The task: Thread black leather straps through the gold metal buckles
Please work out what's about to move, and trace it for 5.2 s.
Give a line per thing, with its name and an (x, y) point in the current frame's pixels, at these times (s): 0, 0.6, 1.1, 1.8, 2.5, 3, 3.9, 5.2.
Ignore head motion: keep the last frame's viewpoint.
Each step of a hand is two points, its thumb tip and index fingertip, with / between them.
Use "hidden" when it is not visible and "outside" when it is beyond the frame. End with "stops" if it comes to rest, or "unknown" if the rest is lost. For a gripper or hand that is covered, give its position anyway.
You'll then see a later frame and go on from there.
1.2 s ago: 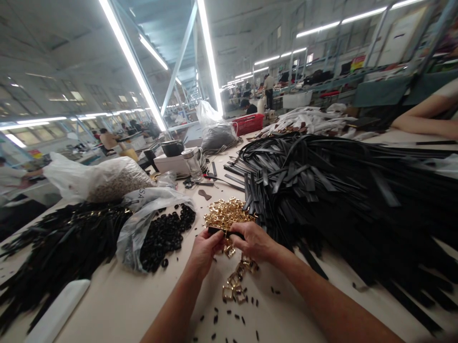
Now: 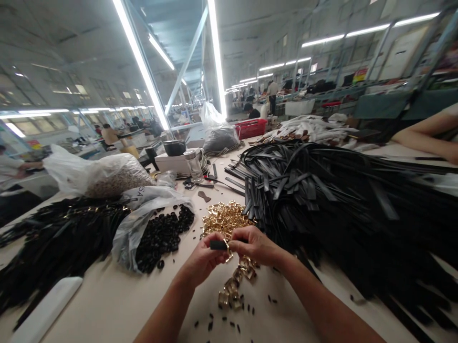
black leather strap: (220, 245) (223, 235) (226, 219) (232, 206) (223, 214) (219, 218) (213, 218) (215, 221)
gold metal buckle: (228, 251) (221, 236) (225, 233) (236, 223) (230, 227) (226, 232) (220, 235) hidden
small black keeper loop: hidden hidden hidden hidden hidden (172, 258) (213, 238) hidden
left hand: (228, 248)/(224, 246) (222, 239)/(219, 239) (226, 236)/(227, 237) (194, 221)/(191, 217) (158, 265)/(162, 264) (172, 261)/(171, 256) (214, 237)/(212, 241) (224, 248)/(224, 243)
right hand: (229, 245)/(235, 253) (234, 228)/(233, 232) (222, 234)/(217, 231) (234, 222)/(231, 227) (228, 229)/(230, 234) (226, 234)/(230, 243) (223, 237)/(224, 246) (220, 244)/(221, 250)

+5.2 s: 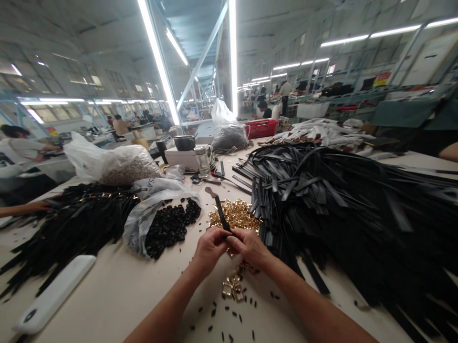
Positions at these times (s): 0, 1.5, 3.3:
black leather strap: (223, 216) (212, 237) hidden
left hand: (230, 242)/(230, 238) (225, 236)/(228, 236) (133, 199)/(131, 202)
right hand: (227, 238)/(227, 244) (234, 246)/(233, 254) (239, 230)/(235, 227)

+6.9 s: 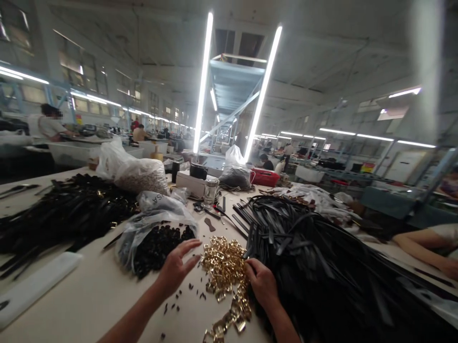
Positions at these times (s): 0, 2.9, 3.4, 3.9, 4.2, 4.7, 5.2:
black leather strap: hidden hidden hidden hidden hidden (260, 290) (224, 254)
small bunch of black leather straps: (239, 222) (235, 209) (231, 209) (233, 208) (243, 214) hidden hidden
right hand: (247, 264)/(244, 267) (225, 208)/(229, 209) (221, 209)/(225, 211) (226, 210)/(229, 210) (244, 218)/(248, 222) (269, 277)/(276, 286) (237, 264)/(238, 279)

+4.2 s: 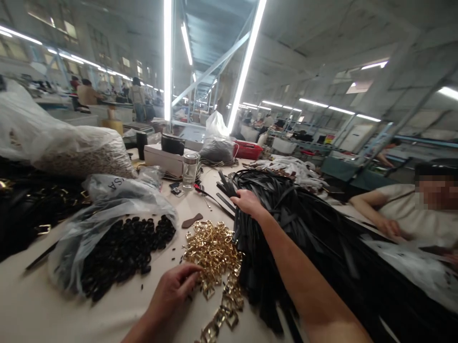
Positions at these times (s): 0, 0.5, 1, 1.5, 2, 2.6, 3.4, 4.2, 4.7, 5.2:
black leather strap: hidden (248, 268) (209, 243) (199, 263) (203, 268) (208, 275) (207, 280) (200, 227) (196, 198) (178, 206)
left hand: (198, 274)/(202, 274) (199, 277)/(203, 274) (189, 263)/(194, 258) (180, 251)/(181, 246) (190, 259)/(187, 255) (208, 289)/(208, 278) (205, 288)/(204, 294) (188, 259)/(190, 255) (184, 254)/(185, 253) (188, 258)/(188, 259)
right hand: (231, 199)/(235, 203) (260, 261)/(267, 268) (229, 266)/(230, 280) (219, 278)/(218, 293) (216, 293)/(214, 294) (220, 290)/(216, 286) (212, 291)/(208, 297) unknown

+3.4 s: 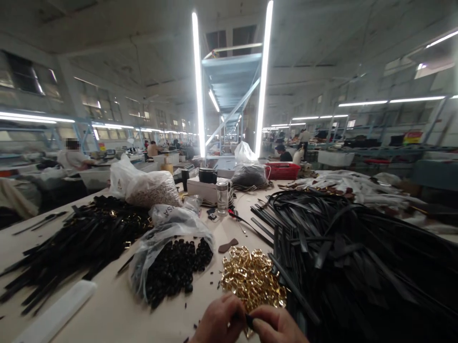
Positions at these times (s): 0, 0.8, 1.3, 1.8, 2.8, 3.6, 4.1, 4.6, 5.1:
black leather strap: (250, 322) (234, 254) (227, 223) (213, 232) stops
black leather strap: hidden hidden hidden (272, 263) (253, 290) (253, 283) (285, 332) (259, 330) (255, 318)
left hand: (242, 320)/(241, 326) (223, 280)/(225, 278) (219, 276)/(220, 276) (223, 281)/(224, 283) (230, 289)/(231, 282) (224, 285)/(223, 281) outside/(254, 335) (241, 306)/(237, 309) (240, 305)/(235, 307)

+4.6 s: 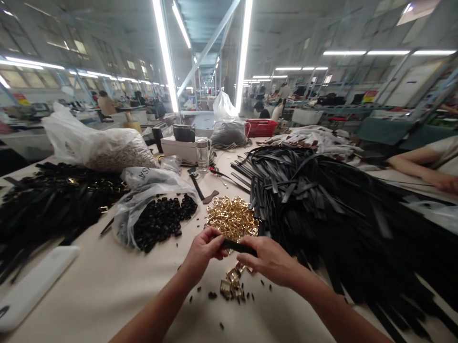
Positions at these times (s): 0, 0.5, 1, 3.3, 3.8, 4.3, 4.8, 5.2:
black leather strap: (239, 248) (236, 241) (237, 244) hidden hidden (210, 190) (213, 191) (208, 183)
left hand: (225, 236)/(221, 239) (224, 236)/(220, 238) (233, 245)/(230, 238) unknown
right hand: (239, 256)/(240, 258) (235, 244)/(233, 240) (238, 246)/(237, 244) (183, 175)/(182, 175) (183, 175)/(187, 174) (188, 174)/(191, 173) (198, 189)/(203, 187) (202, 180)/(205, 181)

